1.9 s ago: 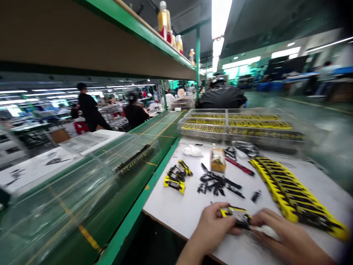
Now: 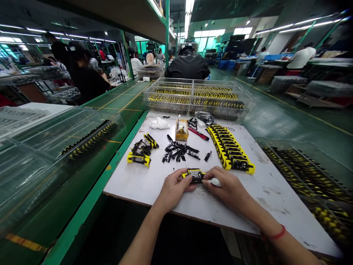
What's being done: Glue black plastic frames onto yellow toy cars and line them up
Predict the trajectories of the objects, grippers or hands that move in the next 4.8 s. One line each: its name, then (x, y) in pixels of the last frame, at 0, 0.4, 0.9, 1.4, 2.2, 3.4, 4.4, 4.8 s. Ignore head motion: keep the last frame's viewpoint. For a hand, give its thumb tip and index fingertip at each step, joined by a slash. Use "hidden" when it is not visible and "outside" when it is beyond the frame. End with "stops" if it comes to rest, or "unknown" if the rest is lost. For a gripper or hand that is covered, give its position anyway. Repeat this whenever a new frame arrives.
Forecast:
yellow and black toy car: (194, 176) (193, 177) (194, 178) (194, 178) (195, 179) (198, 180) (200, 181) (197, 183)
small white glue bottle: (214, 182) (212, 180) (211, 184) (213, 184) (215, 186) (222, 180) (223, 181) (222, 184)
left hand: (194, 176)/(193, 170) (195, 177)/(194, 172) (195, 177)/(195, 173) (196, 178)/(197, 175) (196, 177)/(197, 175) (199, 181)/(194, 173) (194, 179)/(188, 167) (197, 185)/(190, 173)
right hand: (207, 180)/(207, 181) (206, 179)/(208, 180) (207, 183)/(206, 182) (207, 183)/(206, 182) (208, 184)/(207, 184) (208, 180)/(206, 176) (209, 185)/(207, 179) (207, 189)/(207, 186)

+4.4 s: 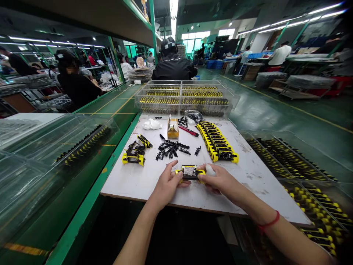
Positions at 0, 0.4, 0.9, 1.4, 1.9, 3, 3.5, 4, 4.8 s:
yellow and black toy car: (190, 173) (187, 175) (192, 179) (192, 179) (192, 179) (189, 179) (184, 173) (180, 169) (181, 169)
small white glue bottle: (210, 171) (209, 173) (212, 178) (208, 175) (210, 172) (192, 159) (187, 154) (201, 149) (198, 157)
left hand: (184, 172)/(179, 161) (186, 176)/(181, 167) (179, 181)/(177, 162) (191, 186)/(195, 178) (185, 187)/(193, 180) (187, 193)/(188, 170) (183, 186)/(179, 169) (183, 177)/(175, 164) (184, 179)/(175, 165)
right hand: (197, 175)/(196, 171) (195, 179)/(197, 177) (194, 181)/(195, 177) (198, 170)/(197, 184) (197, 170)/(197, 173) (187, 163)/(190, 167) (179, 157)/(184, 158) (191, 147)/(193, 145) (189, 155)/(190, 155)

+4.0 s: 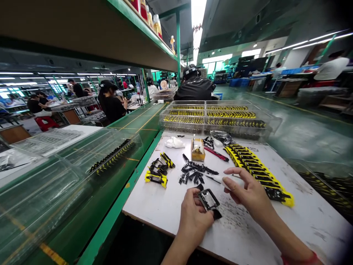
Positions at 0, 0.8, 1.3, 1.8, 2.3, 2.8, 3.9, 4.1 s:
small white glue bottle: (236, 181) (233, 191) (231, 192) (235, 191) (230, 191) (242, 191) (241, 194) (247, 189)
right hand: (223, 177)/(224, 173) (222, 186)/(222, 186) (220, 187)/(221, 187) (224, 185)/(224, 185) (220, 186)/(221, 187) (230, 183)/(232, 185) (228, 189)/(230, 191) (240, 178)/(239, 181)

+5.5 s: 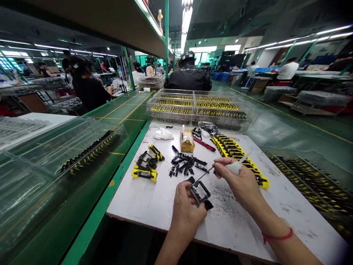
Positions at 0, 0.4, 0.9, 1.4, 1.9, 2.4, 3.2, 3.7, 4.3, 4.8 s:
yellow and black toy car: (200, 193) (200, 192) (200, 193) (200, 192) (200, 192) (201, 194) (201, 194) (208, 198) (231, 205) (245, 210)
small white glue bottle: (234, 167) (227, 169) (235, 170) (230, 174) (231, 173) (238, 144) (202, 163) (227, 184) (270, 217) (280, 225)
thin metal pick tool: (204, 174) (202, 176) (211, 179) (209, 184) (209, 185) (207, 152) hidden hidden hidden hidden
left hand: (203, 206)/(192, 185) (202, 206)/(192, 185) (203, 205)/(192, 184) (203, 205)/(191, 185) (203, 206)/(192, 184) (203, 207)/(193, 185) (202, 207)/(195, 186) (200, 205)/(198, 183) (220, 209)/(213, 195) (228, 212)/(226, 197)
right hand: (215, 163)/(216, 163) (209, 167)/(210, 166) (217, 169)/(216, 167) (212, 174)/(212, 172) (213, 174)/(213, 172) (218, 141)/(220, 140) (191, 165)/(190, 165) (213, 182)/(208, 180) (250, 212)/(246, 207) (263, 220)/(257, 207)

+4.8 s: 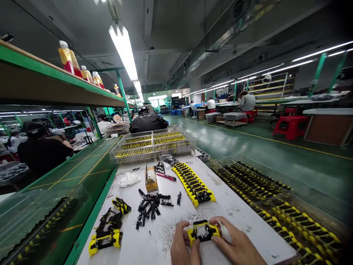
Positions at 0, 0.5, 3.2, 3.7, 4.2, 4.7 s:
yellow and black toy car: (202, 232) (208, 211) hidden hidden hidden hidden
small white glue bottle: (225, 233) (227, 208) hidden hidden (195, 215) (170, 209)
yellow and black toy car: (122, 205) (122, 205) (118, 209) (115, 202) (150, 229) (142, 234)
small black plastic frame: (179, 198) (179, 198) (179, 198) (179, 198) (172, 208) (165, 218)
left hand: (192, 243)/(187, 225) (201, 222)/(195, 207) (111, 211)/(109, 213) (111, 203)/(111, 199) (144, 231)/(145, 223) (140, 236)/(136, 224)
right hand: (215, 234)/(209, 223) (218, 213)/(216, 201) unknown

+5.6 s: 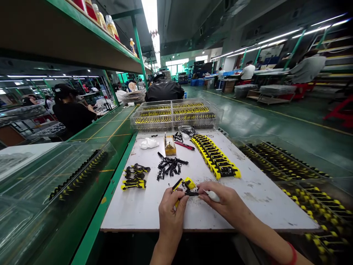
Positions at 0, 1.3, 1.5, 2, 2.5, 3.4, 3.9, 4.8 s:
small white glue bottle: (213, 196) (208, 203) (206, 202) (203, 201) (203, 192) (200, 195) (200, 196) (208, 186)
yellow and black toy car: (183, 191) (188, 190) (187, 188) (186, 188) (187, 193) (189, 195) (189, 195) (192, 194)
left hand: (184, 196)/(187, 198) (181, 187)/(183, 180) (182, 188)/(183, 180) (183, 188)/(183, 181) (183, 187)/(186, 183) (185, 187)/(191, 187) (191, 193)/(190, 185) (193, 197)/(188, 184)

